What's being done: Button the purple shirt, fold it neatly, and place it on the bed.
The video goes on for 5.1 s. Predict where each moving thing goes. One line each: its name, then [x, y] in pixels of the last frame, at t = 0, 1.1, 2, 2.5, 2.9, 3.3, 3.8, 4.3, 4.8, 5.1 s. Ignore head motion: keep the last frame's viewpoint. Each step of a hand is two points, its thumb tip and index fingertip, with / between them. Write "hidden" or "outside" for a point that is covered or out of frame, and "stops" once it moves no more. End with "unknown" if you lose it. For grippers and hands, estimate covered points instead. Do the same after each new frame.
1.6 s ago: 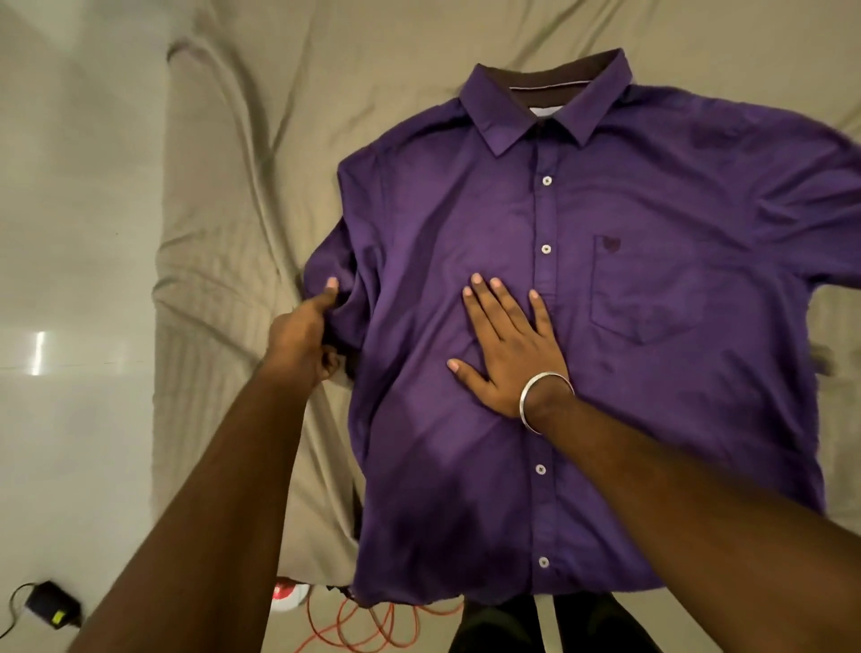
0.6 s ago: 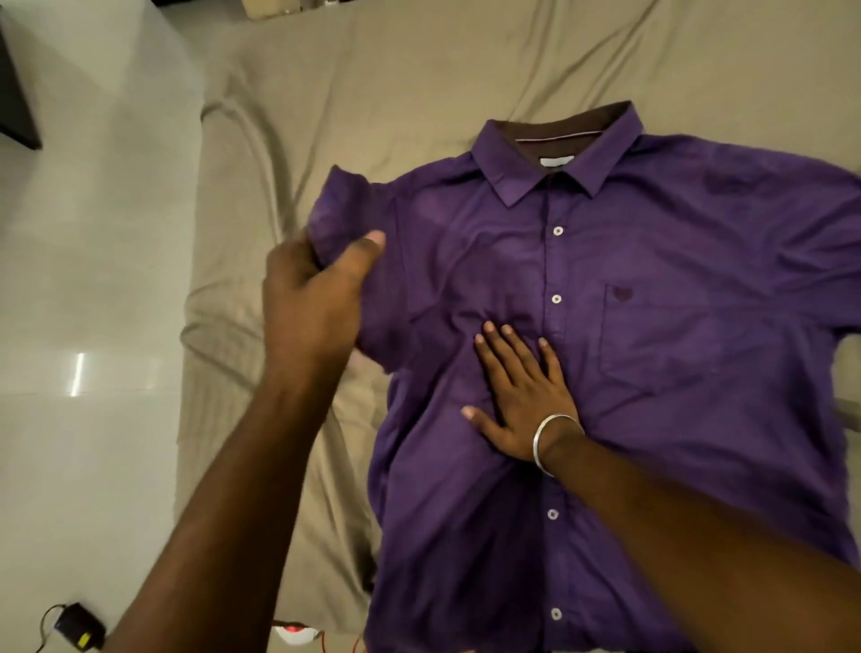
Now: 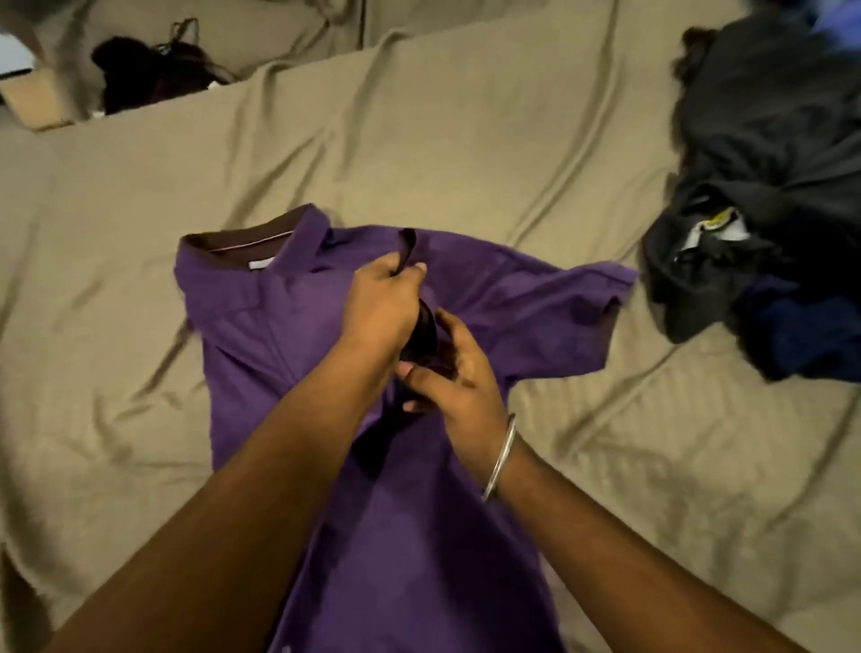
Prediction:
purple button-up shirt: [397, 451] [428, 395] [405, 396] [421, 396] [431, 422] [419, 440] [425, 442] [428, 437] [413, 427] [412, 427]
left hand: [421, 267]/[427, 283] [542, 285]/[563, 260] [367, 199]/[359, 208] [378, 215]/[361, 200] [491, 395]/[457, 373] [482, 375]/[465, 373] [489, 354]/[469, 354] [521, 364]/[491, 368] [330, 564]/[313, 576] [316, 575]/[310, 588]
right hand: [395, 368]/[417, 306] [603, 354]/[619, 344] [626, 287]/[608, 265] [564, 336]/[620, 317] [581, 369]/[600, 361] [417, 521]/[433, 541] [525, 652]/[523, 651] outside [545, 574]/[544, 572] [531, 570]/[539, 577]

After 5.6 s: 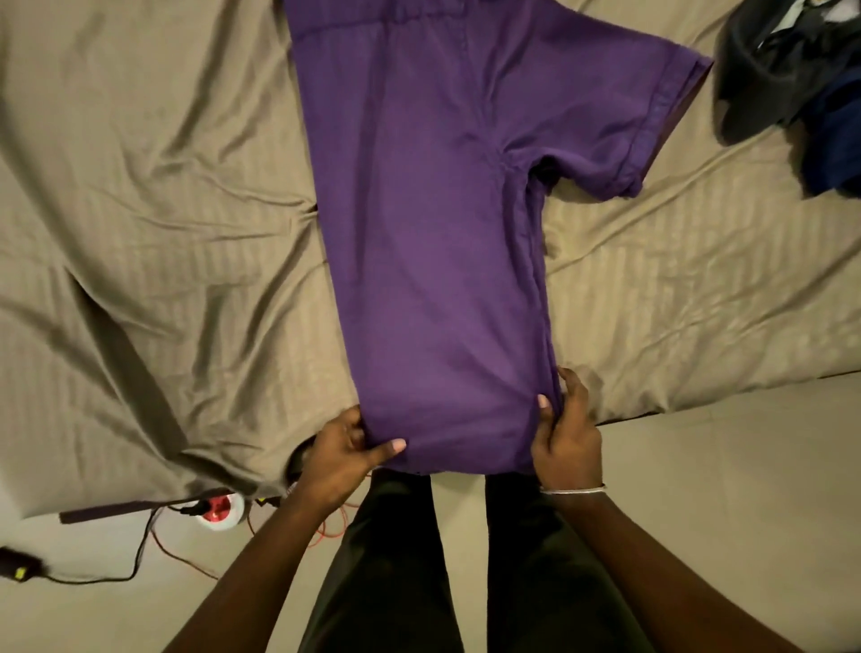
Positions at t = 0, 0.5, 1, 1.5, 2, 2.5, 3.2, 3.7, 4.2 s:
purple button-up shirt: [444, 209] [443, 207] [450, 233] [447, 213] [457, 212] [452, 215] [428, 241] [428, 226] [434, 225]
left hand: [413, 443]/[390, 413] [355, 295]/[351, 275] [339, 118]/[308, 73] [399, 43]/outside [449, 54]/[423, 19] [497, 102]/[458, 55] [388, 118]/[363, 114] [498, 226]/[521, 218] [509, 225]/[518, 213]
right hand: [542, 397]/[560, 366] [506, 267]/[529, 230] [488, 177]/[531, 109] [575, 107]/[631, 57] [650, 99]/[713, 91] [660, 65]/[686, 52] [485, 245]/[504, 224] [549, 393]/[562, 399] [530, 468]/[533, 461]

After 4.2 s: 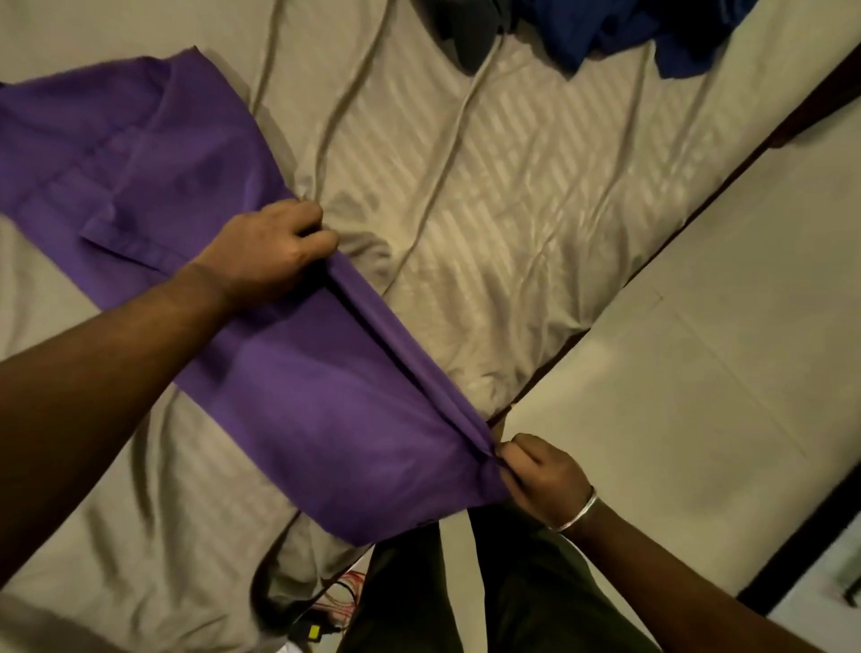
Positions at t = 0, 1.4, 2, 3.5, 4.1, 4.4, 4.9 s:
purple button-up shirt: [249, 296] [264, 318] [264, 335] [280, 349] [248, 318] stops
left hand: [320, 254]/[323, 238] [355, 499]/[305, 512] [374, 543]/[356, 542] [370, 608]/[383, 578] [321, 490]/[297, 479] [310, 493]/[278, 474] [278, 471]/[274, 491]
right hand: [498, 458]/[497, 449] [464, 448]/[483, 440] [495, 466]/[484, 458] [485, 467]/[460, 461] [426, 419]/[441, 414] [429, 387]/[420, 386] [420, 364]/[446, 354]

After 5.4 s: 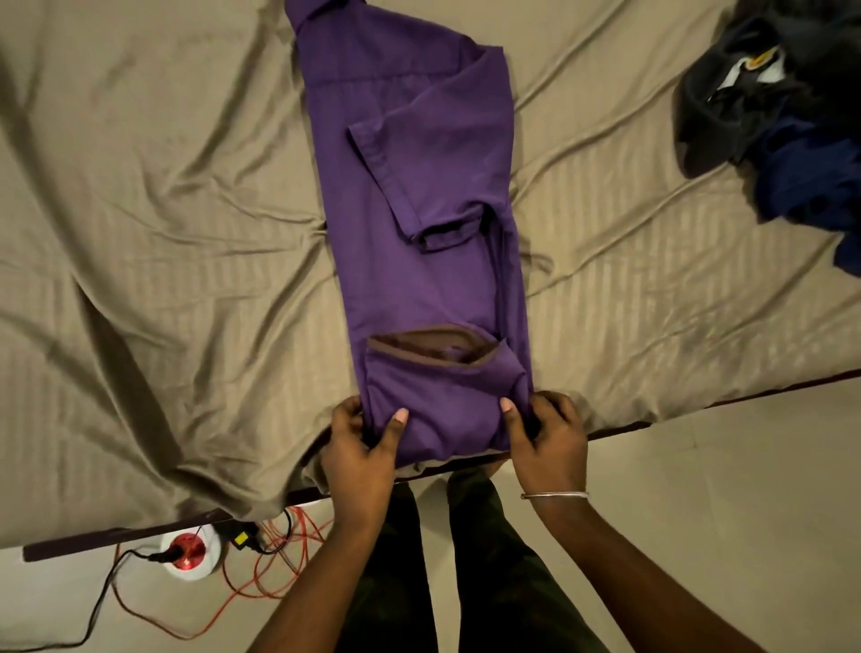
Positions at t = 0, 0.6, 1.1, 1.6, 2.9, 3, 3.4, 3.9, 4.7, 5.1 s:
purple button-up shirt: [424, 242] [420, 198] [411, 141] [402, 138] [378, 159] [385, 159] [394, 157] [393, 154] [379, 143] [385, 171]
left hand: [401, 408]/[374, 402] [373, 353]/[357, 305] [367, 203]/[364, 224] [330, 216]/[338, 236] [344, 183]/[343, 205] [334, 183]/[329, 199] [331, 203]/[320, 223] [336, 139]/[291, 159] [289, 160]/[272, 175] [329, 219]/[332, 240]
right hand: [506, 400]/[515, 399] [531, 340]/[534, 326] [511, 202]/[523, 203] [505, 220]/[500, 226] [484, 171]/[474, 181] [490, 172]/[500, 173] [488, 183]/[487, 196] [464, 149]/[491, 166] [484, 179]/[499, 195] [472, 200]/[479, 219]

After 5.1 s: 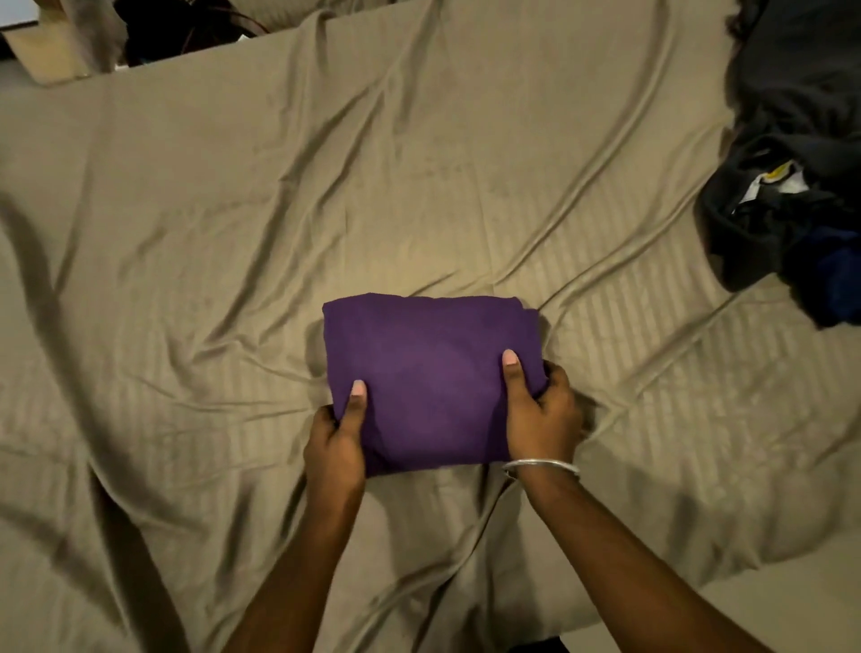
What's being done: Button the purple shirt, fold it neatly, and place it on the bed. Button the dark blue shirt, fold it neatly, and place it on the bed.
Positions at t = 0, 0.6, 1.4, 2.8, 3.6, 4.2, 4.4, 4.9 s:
purple button-up shirt: [435, 382] [517, 470] outside outside outside stops
dark blue shirt: [823, 276] [823, 276] [823, 276] [823, 276] outside outside outside outside
left hand: [359, 382]/[361, 396] [419, 480]/[442, 463] outside outside outside outside outside unknown
right hand: [511, 350]/[517, 361] [582, 424]/[578, 407] outside outside outside outside unknown

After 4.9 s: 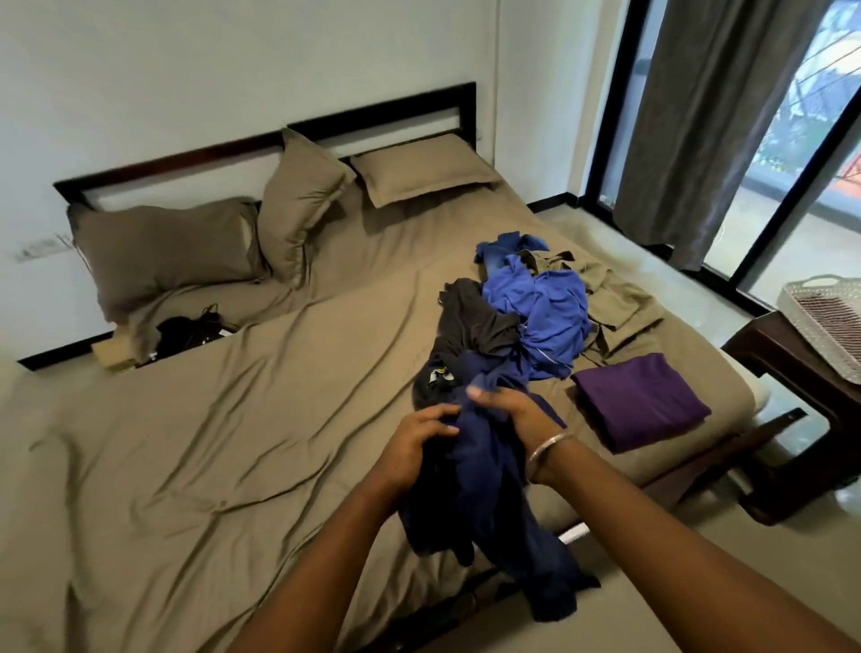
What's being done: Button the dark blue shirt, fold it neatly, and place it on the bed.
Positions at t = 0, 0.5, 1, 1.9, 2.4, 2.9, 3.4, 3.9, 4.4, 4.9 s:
dark blue shirt: [484, 471] [347, 496] [287, 534] [318, 465] [422, 408] [419, 390] [377, 433] [358, 425] [379, 451] [382, 442]
left hand: [458, 435]/[470, 412] [283, 415]/[330, 441] [234, 517]/[273, 481] [253, 321]/[245, 332] [345, 320]/[353, 279] [360, 352]/[381, 356] [335, 317]/[353, 321] [299, 291]/[314, 297] [365, 406]/[374, 393] [359, 409]/[361, 426]
right hand: [461, 390]/[460, 399] [305, 496]/[284, 420] [297, 429]/[317, 435] [327, 335]/[369, 316] [463, 306]/[443, 313] [456, 280]/[434, 285] [433, 397]/[449, 397] [404, 447]/[399, 452] [386, 343]/[382, 348] [409, 318]/[406, 324]

